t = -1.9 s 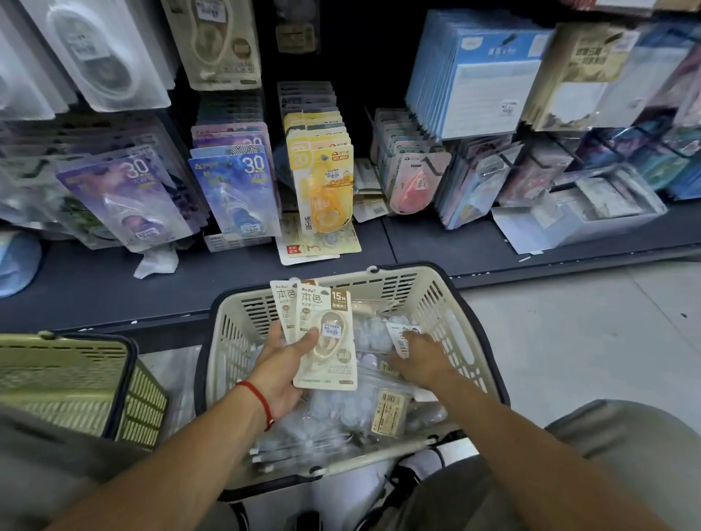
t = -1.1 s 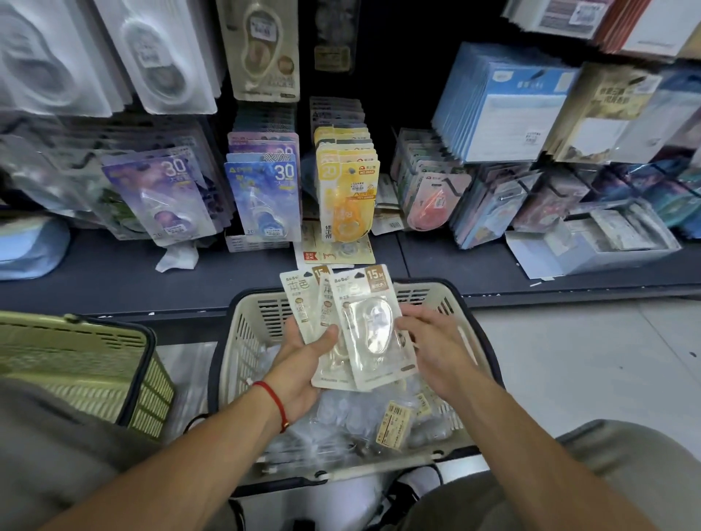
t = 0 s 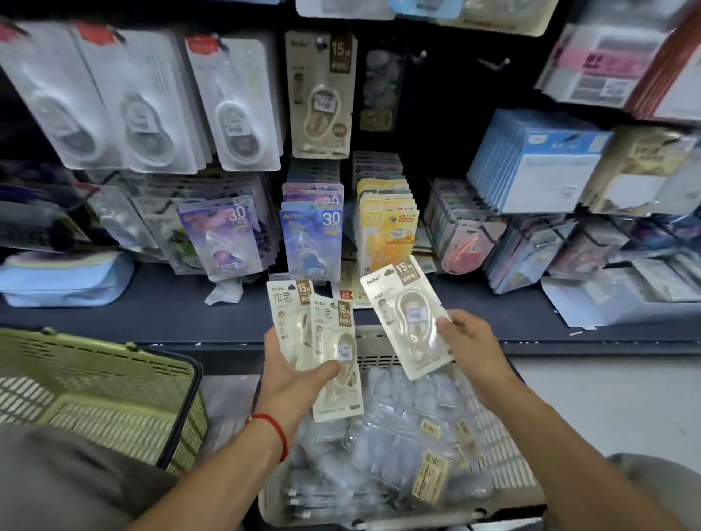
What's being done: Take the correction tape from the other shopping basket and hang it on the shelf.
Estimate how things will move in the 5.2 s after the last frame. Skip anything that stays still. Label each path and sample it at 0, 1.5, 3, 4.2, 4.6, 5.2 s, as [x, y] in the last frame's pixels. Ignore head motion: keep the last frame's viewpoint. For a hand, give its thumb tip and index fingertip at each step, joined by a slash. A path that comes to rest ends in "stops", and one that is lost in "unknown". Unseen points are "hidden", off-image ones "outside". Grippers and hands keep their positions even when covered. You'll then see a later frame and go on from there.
cream 15M correction tape pack: [409, 317] outside outside hidden hidden hidden
cream 15M correction tape pack: [335, 357] [230, 128] [272, 132] [330, 59] hidden hidden
cream 15M correction tape pack: [292, 323] [136, 82] [198, 109] [284, 132] [320, 118] [318, 104]
left hand: [340, 364]/[302, 324] [238, 148]/[163, 86] [279, 142]/[229, 112] [291, 154]/[255, 101] [295, 159]/[266, 106] [324, 210]/[306, 143]
right hand: [440, 320]/[430, 328] [333, 127]/[361, 112] [289, 144]/[309, 133] [300, 130]/[305, 116] [340, 104]/[342, 92] [330, 175]/[318, 120]

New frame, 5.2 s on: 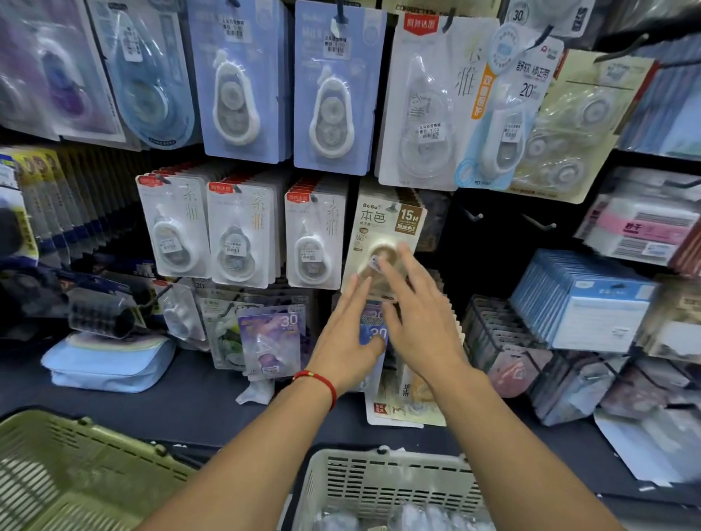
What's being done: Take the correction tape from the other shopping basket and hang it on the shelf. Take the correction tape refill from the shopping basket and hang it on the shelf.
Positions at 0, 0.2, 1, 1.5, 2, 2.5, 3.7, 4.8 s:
beige shopping basket: [394, 495] [394, 495] outside outside outside [534, 450] stops
cream 15M correction tape pack: [383, 241] [378, 260] stops
clear tape refill pack: hidden hidden hidden hidden hidden [576, 516] [455, 510] [484, 278]
left hand: [380, 334]/[369, 272] [374, 348]/[379, 284] [326, 516]/[289, 492] [408, 511]/[381, 504] [421, 518]/[378, 490] outside/[521, 510] [461, 504]/[421, 465] [431, 246]/[396, 249]
right hand: [388, 301]/[382, 254] [412, 326]/[398, 276] [533, 521]/[559, 504] outside outside [561, 524]/[549, 520] outside [498, 263]/[486, 277]

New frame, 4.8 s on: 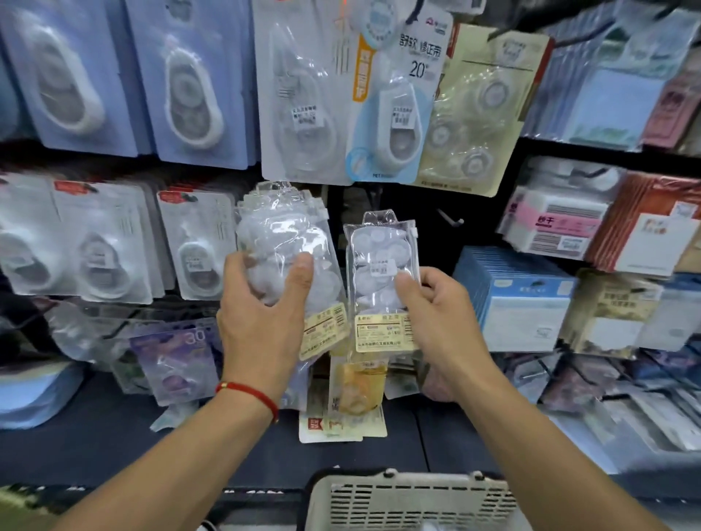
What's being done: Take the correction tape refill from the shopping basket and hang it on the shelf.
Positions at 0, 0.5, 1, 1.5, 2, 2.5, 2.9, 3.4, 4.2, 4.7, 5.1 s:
clear tape refill pack: [382, 285] [373, 221] hidden hidden hidden hidden hidden hidden hidden hidden hidden
clear tape refill pack: [301, 274] [331, 295] [389, 285] [384, 286] [367, 209] hidden hidden hidden hidden hidden hidden
clear tape refill pack: hidden hidden [300, 274] [288, 270] [360, 295] [382, 284] [375, 217] hidden hidden hidden hidden
clear tape refill pack: hidden hidden hidden hidden [306, 283] [287, 282] [356, 294] [378, 284] [366, 224] [356, 236] [356, 236]
left hand: [308, 251]/[278, 255] [339, 267]/[310, 262] [300, 254]/[286, 268] [286, 244]/[270, 264] [341, 271]/[330, 272] [292, 274]/[286, 265] [353, 311]/[343, 280] [353, 312]/[346, 277] [292, 321]/[302, 246] [288, 331]/[306, 266] outside
right hand: [400, 267]/[390, 283] [347, 294]/[352, 284] [403, 277]/[400, 277] [405, 274]/[396, 266] [380, 280]/[369, 288] [401, 261]/[392, 285] [371, 288]/[366, 297] [399, 264]/[389, 286] [362, 277]/[353, 230] [386, 307]/[375, 278] outside

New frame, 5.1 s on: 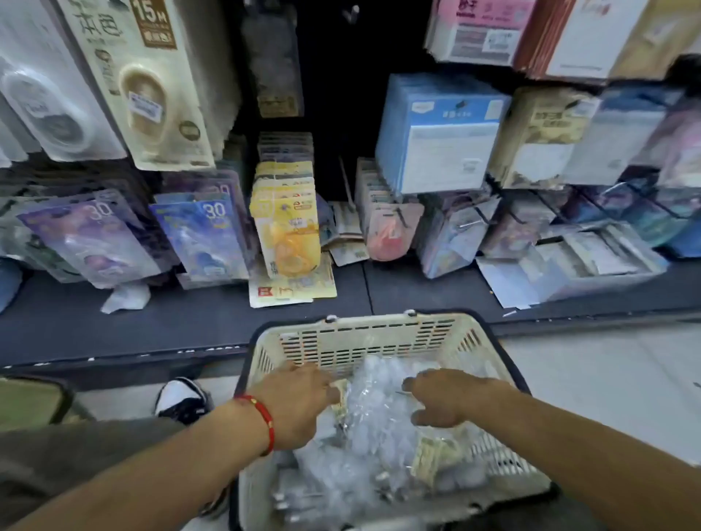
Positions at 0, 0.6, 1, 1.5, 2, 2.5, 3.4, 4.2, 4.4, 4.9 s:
clear tape refill pack: hidden hidden hidden hidden hidden [397, 419] [303, 167] [248, 93] [257, 92] outside
clear tape refill pack: hidden hidden hidden hidden hidden hidden [255, 169] [144, 99] [149, 103] [224, 103]
clear tape refill pack: hidden hidden hidden [416, 427] [352, 393] [306, 396] [220, 152] [93, 83] [96, 83] [168, 93]
clear tape refill pack: hidden hidden [366, 375] [319, 388] [320, 379] [274, 377] [189, 146] [44, 76] [45, 75] [109, 89]
left hand: [310, 406]/[337, 390] [340, 422]/[334, 381] [369, 384]/[369, 378] [325, 389]/[311, 376] [358, 404]/[334, 383] [310, 405]/[295, 387] [262, 135]/[233, 139] [129, 76]/[66, 66] [133, 76]/[84, 65] [168, 81]/[150, 83]
right hand: [409, 411]/[408, 377] [438, 411]/[436, 392] [390, 376]/[381, 389] [424, 421]/[419, 410] [368, 400]/[365, 400] [409, 443]/[406, 412] [301, 205]/[311, 177] [265, 103]/[267, 106] [269, 117]/[291, 91] [245, 100]/[248, 100]

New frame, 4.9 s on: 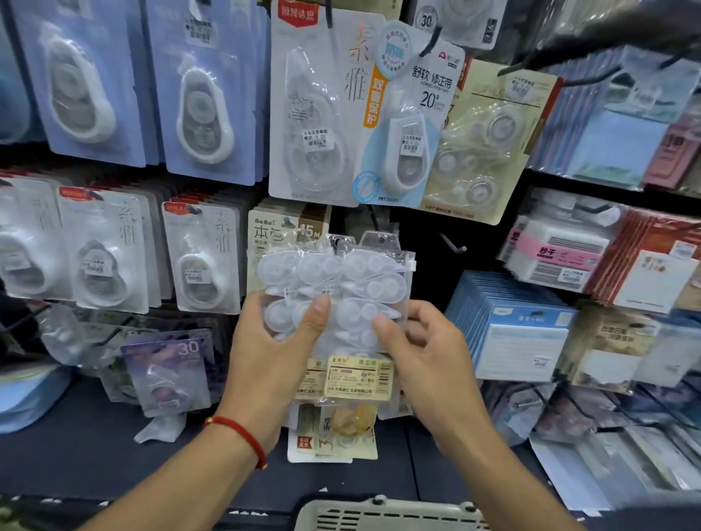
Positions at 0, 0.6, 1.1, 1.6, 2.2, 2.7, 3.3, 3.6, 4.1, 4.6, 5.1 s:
clear tape refill pack: [367, 320] [384, 312] [369, 234] hidden hidden hidden hidden hidden hidden hidden hidden
clear tape refill pack: [320, 301] [304, 314] [364, 327] [378, 305] [375, 273] hidden hidden hidden hidden hidden hidden
clear tape refill pack: [278, 296] [251, 289] [292, 306] [286, 306] [309, 310] [377, 309] [369, 269] [368, 248] [360, 282] stops
left hand: [330, 301]/[303, 287] [298, 283]/[263, 275] [323, 303]/[299, 289] [299, 306]/[279, 290] [311, 319]/[304, 285] [354, 347]/[340, 288] [300, 351]/[301, 283] [294, 358]/[301, 281] [303, 485]/[325, 448] outside outside
right hand: [379, 314]/[378, 311] [401, 290]/[395, 289] [384, 315]/[379, 319] [400, 276]/[387, 290] [381, 297]/[390, 283] [400, 287]/[394, 294] [360, 320]/[353, 279] [365, 307]/[353, 260] [396, 424]/[382, 418] outside outside

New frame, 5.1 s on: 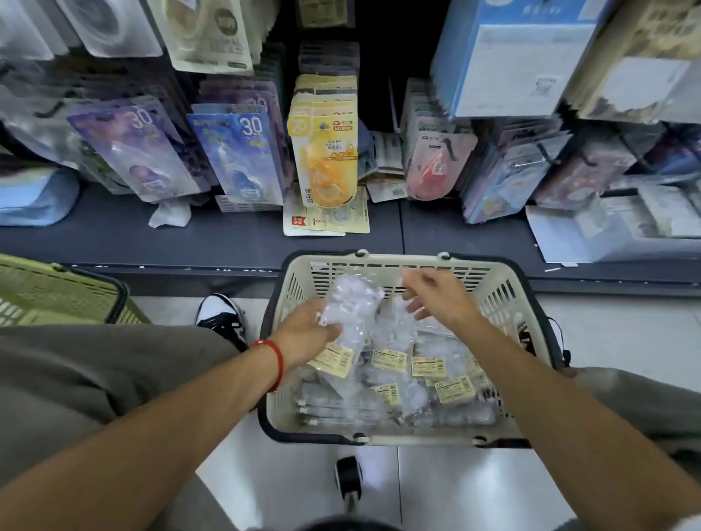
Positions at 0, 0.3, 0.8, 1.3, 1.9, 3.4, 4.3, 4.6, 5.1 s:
clear tape refill pack: hidden hidden hidden [436, 343] [358, 233] outside hidden hidden hidden
clear tape refill pack: hidden [424, 336] [364, 302] [332, 314] [310, 200] [203, 15] outside outside hidden
clear tape refill pack: [345, 323] [321, 325] [335, 301] [306, 302] [288, 197] outside outside outside outside
left hand: [341, 325]/[343, 308] [318, 324]/[317, 305] [367, 309]/[343, 296] [332, 325]/[317, 301] [339, 205]/[313, 189] outside [170, 2]/outside [245, 21]/outside [263, 44]/outside
right hand: [399, 275]/[400, 290] [424, 334]/[417, 301] [379, 291]/[371, 309] [447, 321]/[441, 319] [385, 237]/[375, 255] [247, 3]/[262, 30] outside outside outside

